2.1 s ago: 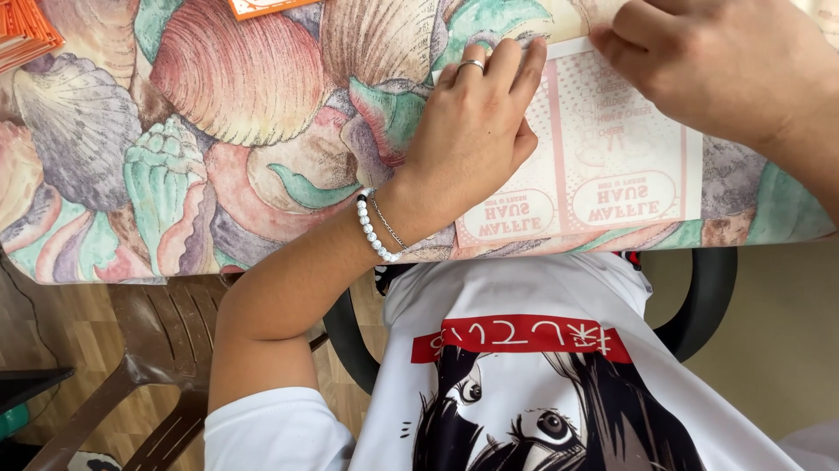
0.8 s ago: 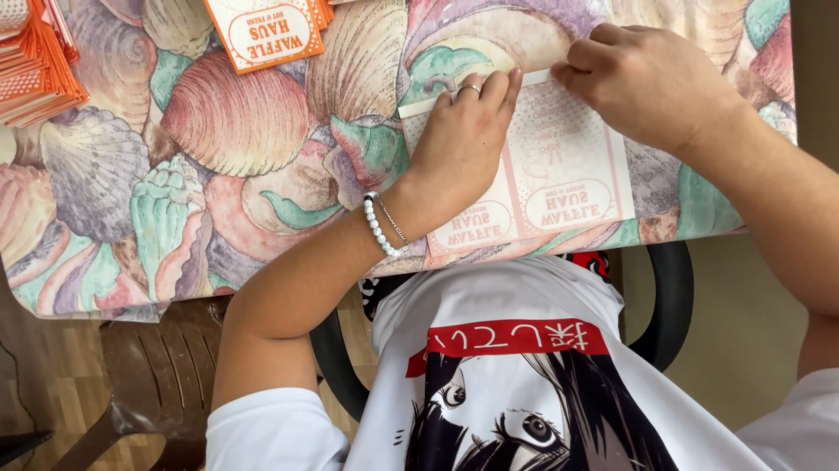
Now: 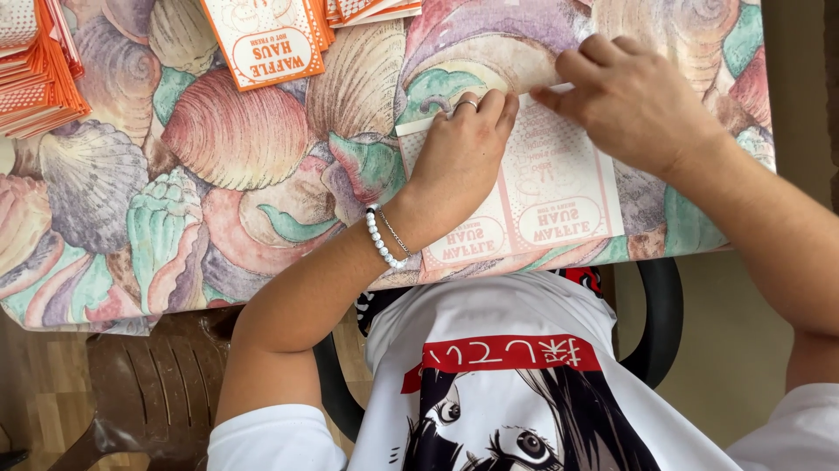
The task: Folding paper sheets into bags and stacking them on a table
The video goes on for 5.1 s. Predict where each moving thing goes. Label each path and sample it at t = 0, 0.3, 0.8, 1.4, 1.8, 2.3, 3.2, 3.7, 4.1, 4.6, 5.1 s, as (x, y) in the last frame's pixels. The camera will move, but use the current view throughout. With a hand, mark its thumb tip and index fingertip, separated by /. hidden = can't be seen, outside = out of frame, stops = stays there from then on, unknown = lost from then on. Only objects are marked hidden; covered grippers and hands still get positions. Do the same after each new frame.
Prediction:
white Waffle Haus printed paper sheet: (506, 178) (506, 177) (507, 179) (523, 179) (490, 95) (481, 175) (490, 173) (503, 172) (490, 243) (490, 201) (487, 179)
left hand: (485, 134)/(509, 95) (482, 134)/(508, 92) (500, 101)/(535, 74) (526, 101)/(549, 87) (374, 117)/(380, 106) (318, 207)/(347, 224) (371, 215)/(402, 188) (382, 216)/(413, 187) (386, 230)/(394, 258) (405, 167)/(406, 204) (393, 154)/(384, 124)
right hand: (543, 106)/(557, 90) (628, 81)/(599, 87) (645, 121)/(651, 68) (653, 109)/(666, 47) (564, 61)/outside (558, 129)/(638, 2) (546, 154)/(651, 37) (559, 159)/(673, 35) (623, 108)/(654, 37) (399, 113)/(397, 104) (402, 99)/(400, 96)

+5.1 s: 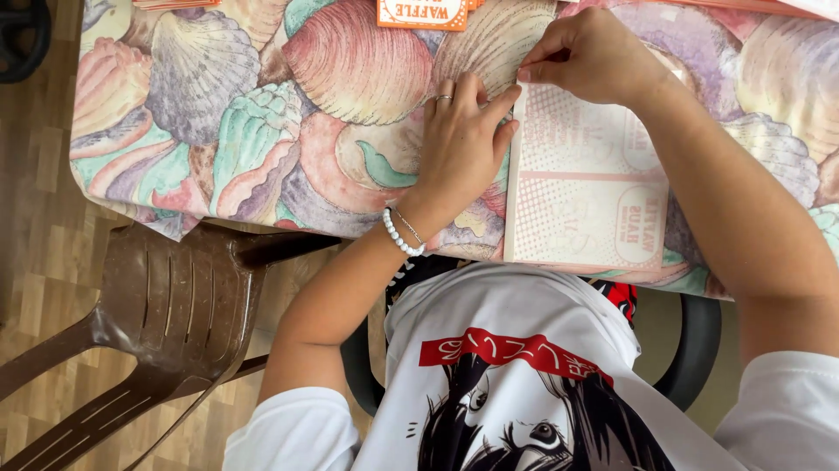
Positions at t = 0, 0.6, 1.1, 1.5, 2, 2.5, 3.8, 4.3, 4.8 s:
left hand: (511, 121)/(516, 89) (518, 123)/(521, 86) (519, 97)/(522, 74) (525, 109)/(525, 88) (525, 112)/(526, 82) (524, 113)/(522, 78) (524, 116)/(518, 82) (520, 116)/(521, 76) (520, 102)/(523, 76)
right hand: (526, 74)/(524, 70) (533, 77)/(520, 70) (544, 72)/(538, 67) (540, 72)/(535, 76) (537, 76)/(534, 68) (536, 74)/(530, 73) (537, 84)/(560, 90) (555, 76)/(589, 96) (555, 83)/(580, 108)

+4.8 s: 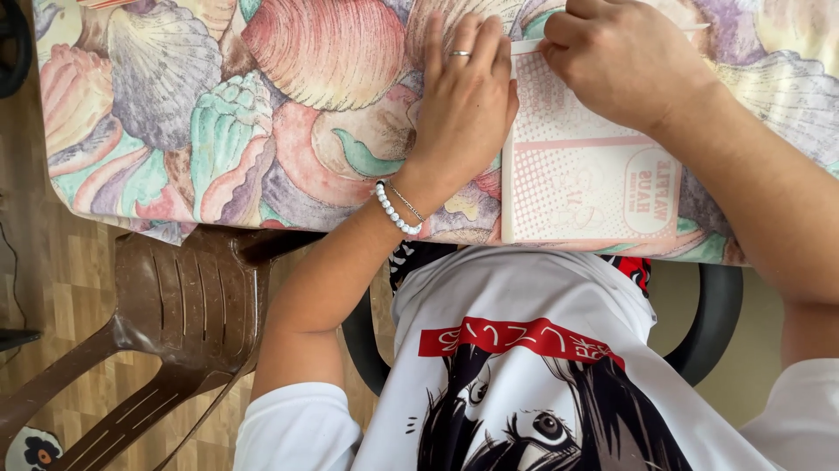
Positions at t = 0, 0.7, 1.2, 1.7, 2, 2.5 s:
left hand: (509, 70)/(511, 39) (518, 67)/(547, 34) (520, 71)/(547, 42) (523, 76)/(555, 37) (523, 79)/(553, 38) (531, 72)/(559, 39)
right hand: (549, 42)/(579, 68) (613, 36)/(629, 62) (650, 20)/(647, 41) (679, 45)/(671, 74) (656, 41)/(640, 56) (634, 57)/(598, 44)

